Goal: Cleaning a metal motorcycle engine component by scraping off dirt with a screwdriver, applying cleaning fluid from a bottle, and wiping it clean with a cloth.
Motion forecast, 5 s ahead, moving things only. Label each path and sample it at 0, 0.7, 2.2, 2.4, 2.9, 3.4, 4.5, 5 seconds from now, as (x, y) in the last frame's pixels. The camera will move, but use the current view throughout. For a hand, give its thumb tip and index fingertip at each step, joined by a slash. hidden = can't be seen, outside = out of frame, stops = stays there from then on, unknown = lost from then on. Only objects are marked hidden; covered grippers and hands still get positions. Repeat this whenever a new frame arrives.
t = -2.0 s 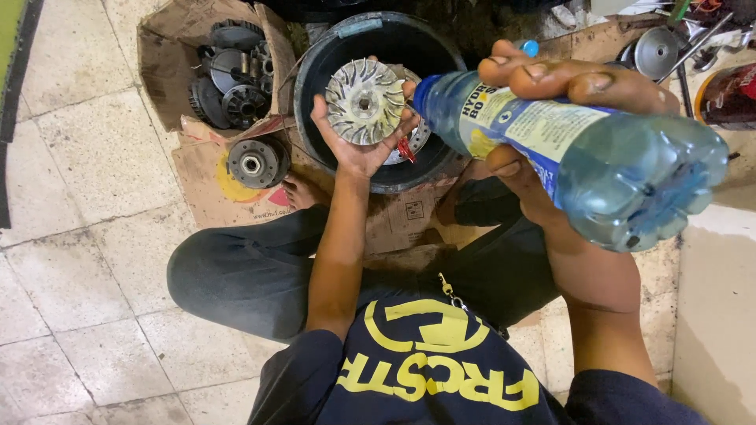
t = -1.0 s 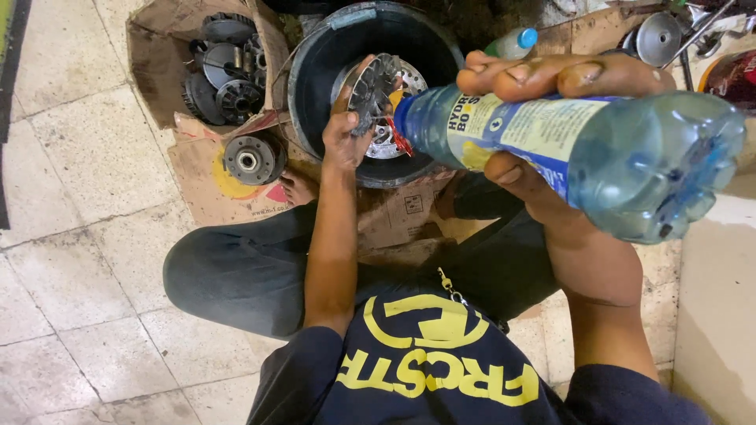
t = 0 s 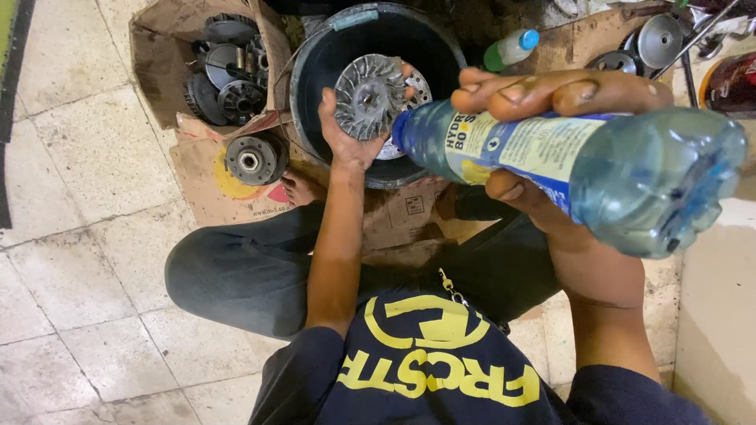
finned metal pulley disc: (370, 97) (359, 100) (382, 82) (381, 79) (385, 83) (394, 79) (380, 79) (389, 80)
blue plastic bottle with label: (567, 159) (567, 153) (550, 142) (564, 136) (556, 152) (531, 167) (544, 156) (527, 162)
left hand: (322, 81)/(373, 64) (327, 92)/(364, 65) (337, 81)/(357, 61) (322, 77)/(360, 58) (338, 79)/(365, 64) (353, 85)/(368, 66) (358, 89)/(354, 68) (355, 87)/(365, 71)
right hand: (481, 184)/(549, 109) (488, 178)/(564, 97) (476, 152)/(534, 84) (481, 145)/(530, 79) (485, 162)/(571, 100) (460, 178)/(524, 110) (456, 158)/(530, 101) (456, 175)/(510, 105)

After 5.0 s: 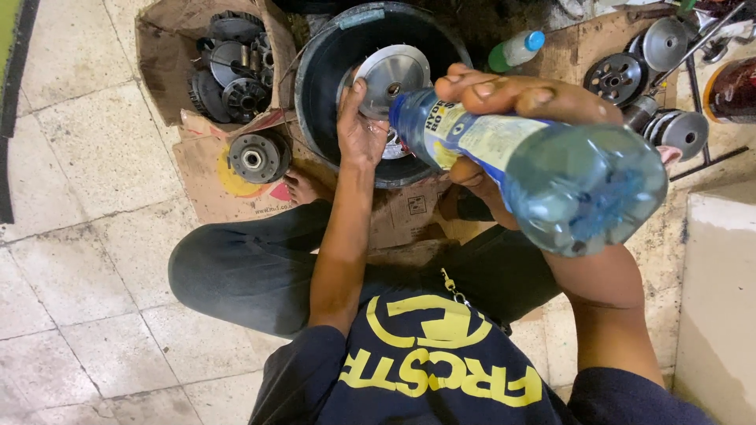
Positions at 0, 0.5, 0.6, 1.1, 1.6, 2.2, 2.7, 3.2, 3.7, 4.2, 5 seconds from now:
finned metal pulley disc: (391, 81) (389, 83) (389, 84) (387, 79) (390, 87) (369, 89) (373, 87) (359, 81) (365, 89) (372, 93) (411, 105)
blue plastic bottle with label: (526, 159) (578, 147) (577, 142) (515, 141) (554, 47) (581, 65) stops
dirty beige cloth: hidden hidden hidden hidden hidden (525, 153) (525, 153) (525, 153) (520, 164) (557, 159) hidden
left hand: (357, 88)/(367, 72) (357, 88)/(362, 66) (358, 89)/(363, 67) (361, 88)/(358, 63) (382, 93)/(370, 73) (358, 91)/(361, 83) (379, 96)/(364, 90) (372, 93)/(359, 89) (366, 99)/(356, 97) (387, 99)/(362, 89) (361, 101)/(394, 85)
right hand: (456, 173)/(509, 103) (496, 132)/(586, 52) (492, 122)/(586, 38) (452, 146)/(493, 85) (564, 23)/(582, 16) (585, 35)/(576, 43) (544, 89)/(553, 78) (566, 57)/(578, 29) (524, 170)/(528, 158) (575, 161)/(587, 157) unknown

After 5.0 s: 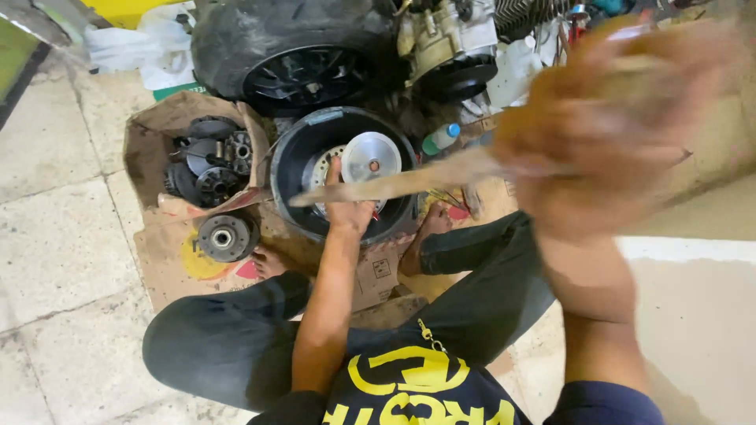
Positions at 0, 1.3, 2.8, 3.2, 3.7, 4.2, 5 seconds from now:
finned metal pulley disc: (372, 162) (352, 151) (349, 152) (374, 142) (370, 170) (357, 186) (347, 199)
dirty beige cloth: (455, 171) (342, 177) (379, 165) (413, 141) (397, 130) (386, 144) (351, 207)
left hand: (334, 160)/(358, 149) (306, 170)/(339, 154) (341, 175)/(315, 159) (377, 188)/(331, 131) (396, 206)/(337, 130) (356, 190)/(345, 131) (332, 232)/(337, 135)
right hand: (551, 117)/(595, 98) (327, 191)/(336, 172) (371, 168)/(382, 137) (414, 139)/(413, 109) (413, 143)/(393, 116) (430, 109)/(424, 97) (373, 212)/(361, 206)

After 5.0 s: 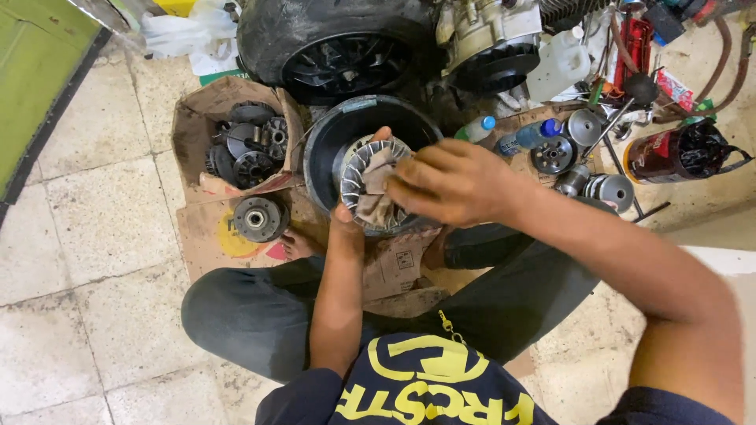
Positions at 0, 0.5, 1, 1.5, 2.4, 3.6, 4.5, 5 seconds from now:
finned metal pulley disc: (374, 183) (382, 196) (383, 166) (375, 180) (387, 164) (352, 151) (326, 162) (320, 164)
dirty beige cloth: (379, 189) (383, 208) (395, 146) (400, 141) (411, 156) (483, 186) (415, 217) (377, 226)
left hand: (358, 215)/(370, 119) (389, 223)/(387, 127) (398, 217)/(371, 121) (383, 215)/(364, 117) (405, 223)/(374, 125) (338, 161)/(346, 109) (288, 190)/(315, 107) (290, 198)/(307, 112)
right hand: (402, 195)/(389, 189) (403, 208)/(399, 198) (394, 172)/(393, 160) (393, 186)/(382, 174) (399, 175)/(401, 168) (484, 200)/(490, 201) (433, 244)/(431, 234) (388, 247)/(397, 238)

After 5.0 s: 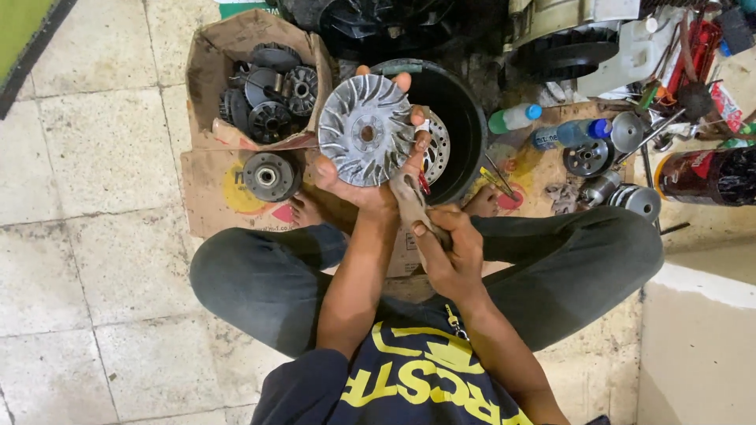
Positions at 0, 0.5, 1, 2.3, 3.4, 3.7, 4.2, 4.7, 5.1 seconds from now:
finned metal pulley disc: (366, 131) (373, 147) (383, 154) (359, 139) (347, 139) (357, 147) (371, 151) (383, 156) (376, 155)
left hand: (329, 164)/(361, 71) (331, 197)/(357, 79) (332, 209)/(377, 84) (314, 170)/(349, 94) (303, 170)/(334, 98) (311, 174)/(346, 94) (327, 191)/(368, 86) (335, 211)/(378, 90) (323, 203)/(373, 84)
right hand: (420, 231)/(432, 223) (430, 230)/(434, 224) (429, 223)/(432, 227) (405, 220)/(443, 225) (407, 226)/(408, 197) (413, 210)/(418, 209) (429, 225)/(436, 216) (423, 212)/(418, 212) (417, 214)/(420, 217)

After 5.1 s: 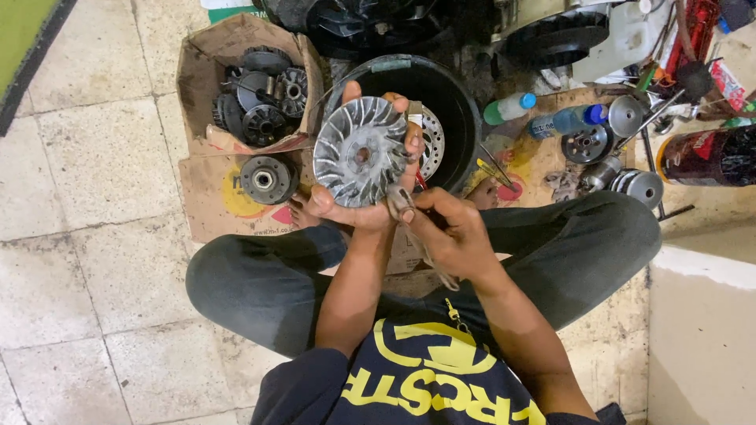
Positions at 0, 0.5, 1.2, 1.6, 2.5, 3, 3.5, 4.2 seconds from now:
finned metal pulley disc: (360, 152) (366, 152) (383, 143) (388, 152) (376, 148) (381, 146) (389, 140) (375, 142)
dirty beige cloth: (406, 215) (403, 189) (414, 183) (416, 168) (413, 183) (422, 172) (424, 174) (409, 178)
left hand: (310, 204)/(354, 81) (330, 191)/(357, 83) (347, 172)/(393, 83) (353, 209)/(399, 90) (329, 179)/(400, 85) (337, 172)/(397, 91) (346, 153)/(415, 90) (358, 172)/(379, 82)
right hand: (406, 210)/(410, 212) (407, 187)/(402, 192) (415, 195)/(420, 189) (418, 174)/(420, 178) (419, 192)/(420, 189) (427, 177)/(427, 178) (432, 184)/(432, 179) (409, 190)/(412, 190)

